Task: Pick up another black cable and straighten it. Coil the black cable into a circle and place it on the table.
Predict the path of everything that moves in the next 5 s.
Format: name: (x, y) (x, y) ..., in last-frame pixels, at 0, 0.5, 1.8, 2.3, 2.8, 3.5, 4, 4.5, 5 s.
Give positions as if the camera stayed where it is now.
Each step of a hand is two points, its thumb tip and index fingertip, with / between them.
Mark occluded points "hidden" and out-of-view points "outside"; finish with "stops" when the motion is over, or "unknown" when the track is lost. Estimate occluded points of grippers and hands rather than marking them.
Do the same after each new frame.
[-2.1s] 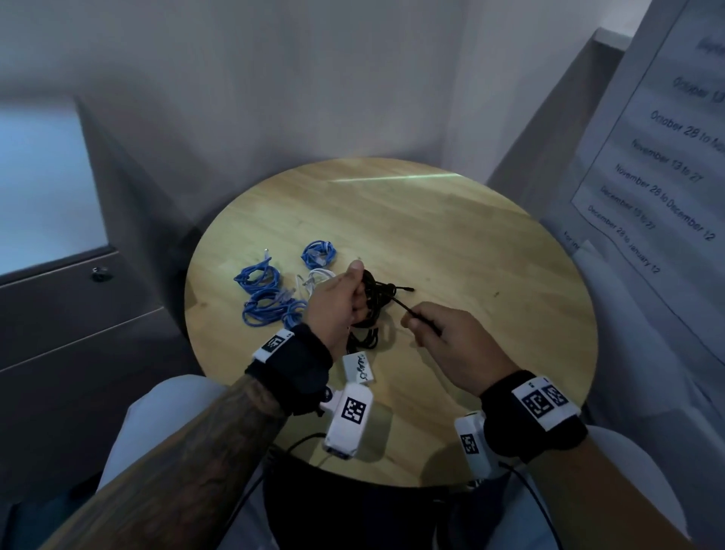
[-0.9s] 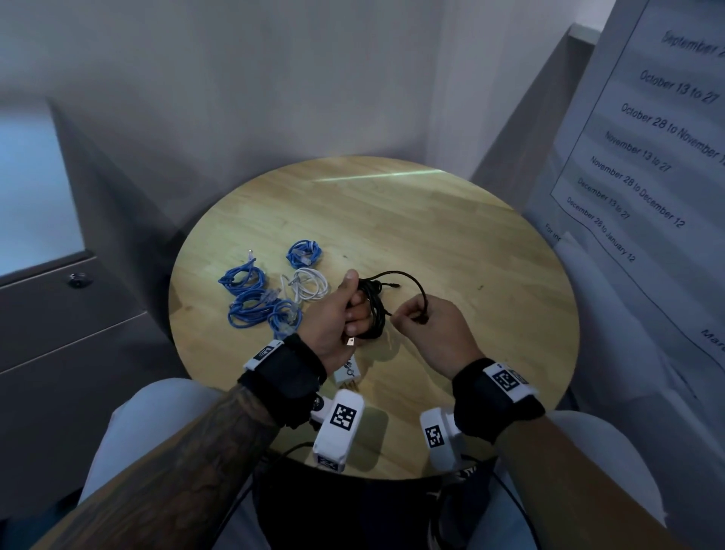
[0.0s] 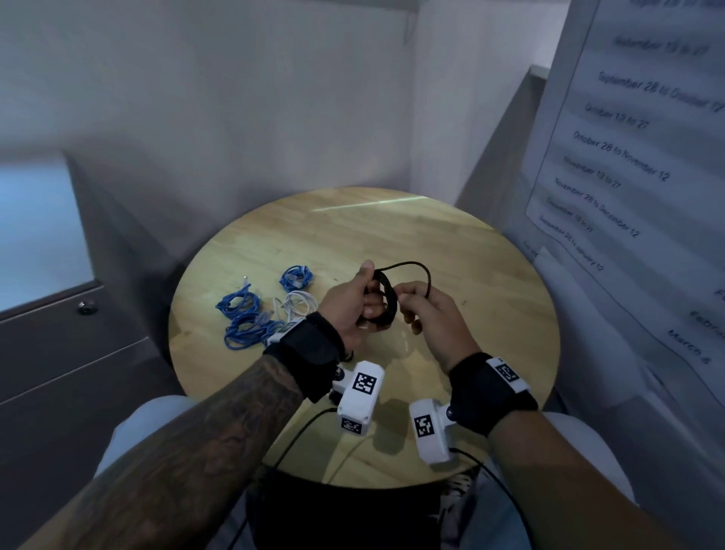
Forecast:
coiled black cable: (385, 297) (416, 283) (379, 287) (392, 281) (394, 281) (398, 275) (409, 285) (400, 278) (401, 305)
left hand: (368, 262)/(369, 289) (400, 241)/(427, 268) (373, 258)/(384, 275) (384, 245)/(399, 264) (385, 247)/(397, 259) (404, 256)/(405, 257) (402, 256)/(415, 268) (395, 252)/(404, 247) (396, 288)/(406, 275)
right hand: (399, 294)/(393, 298) (404, 256)/(414, 274) (489, 211)/(493, 212) (413, 265)/(409, 259) (379, 266)/(390, 249) (415, 234)/(398, 249) (476, 194)/(466, 204) (417, 270)/(406, 277) (408, 312)/(401, 320)

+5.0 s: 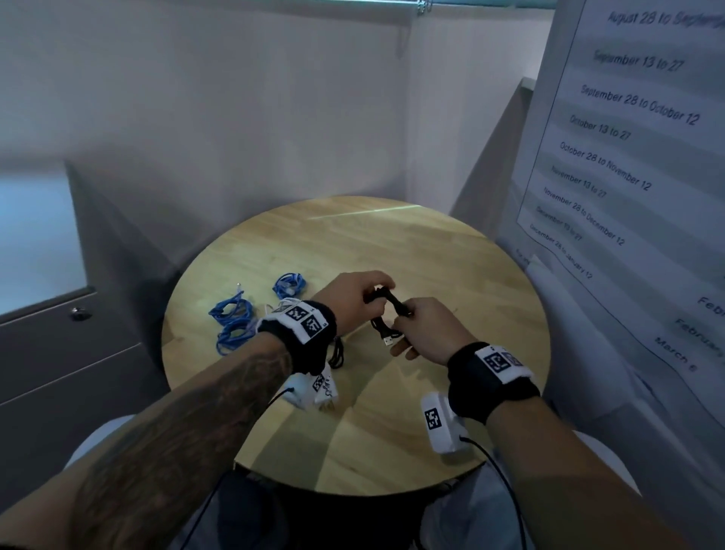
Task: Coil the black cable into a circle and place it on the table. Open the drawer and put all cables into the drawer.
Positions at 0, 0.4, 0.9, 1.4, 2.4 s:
coiled black cable: (387, 312) (336, 285) (372, 295) (374, 293) (334, 306)
left hand: (384, 295)/(394, 282) (323, 271)/(333, 274) (370, 279)/(372, 280) (368, 277)/(372, 276) (149, 233)/(154, 231)
right hand: (396, 318)/(389, 326) (392, 289)/(389, 285) (375, 303)/(391, 307) (395, 308)/(393, 305) (289, 477)/(282, 464)

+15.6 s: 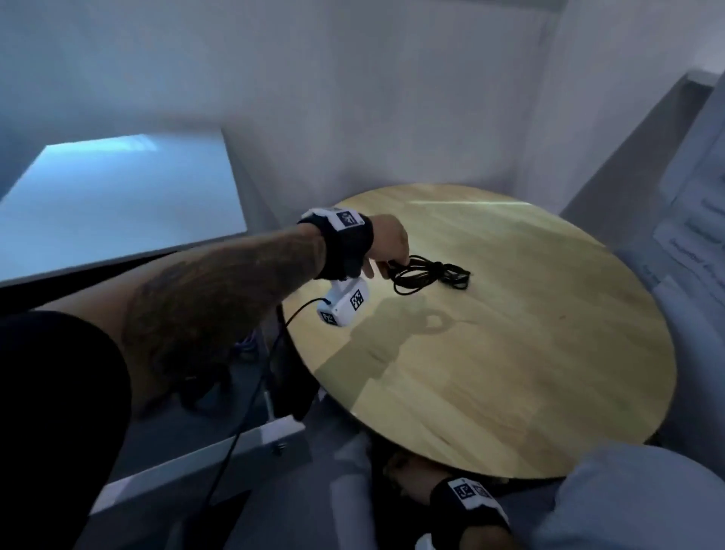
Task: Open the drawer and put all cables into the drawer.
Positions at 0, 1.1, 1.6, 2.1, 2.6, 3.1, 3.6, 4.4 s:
coiled black cable: (455, 276) (455, 276) (442, 263) (422, 245) (197, 344) hidden hidden hidden
top cabinet drawer: (198, 488) (198, 488) (198, 488) (198, 488) (198, 488) (198, 488) (125, 477) (153, 313)
left hand: (404, 259)/(402, 264) (355, 238)/(350, 243) unknown
right hand: (381, 466)/(390, 476) (377, 475)/(386, 495) unknown

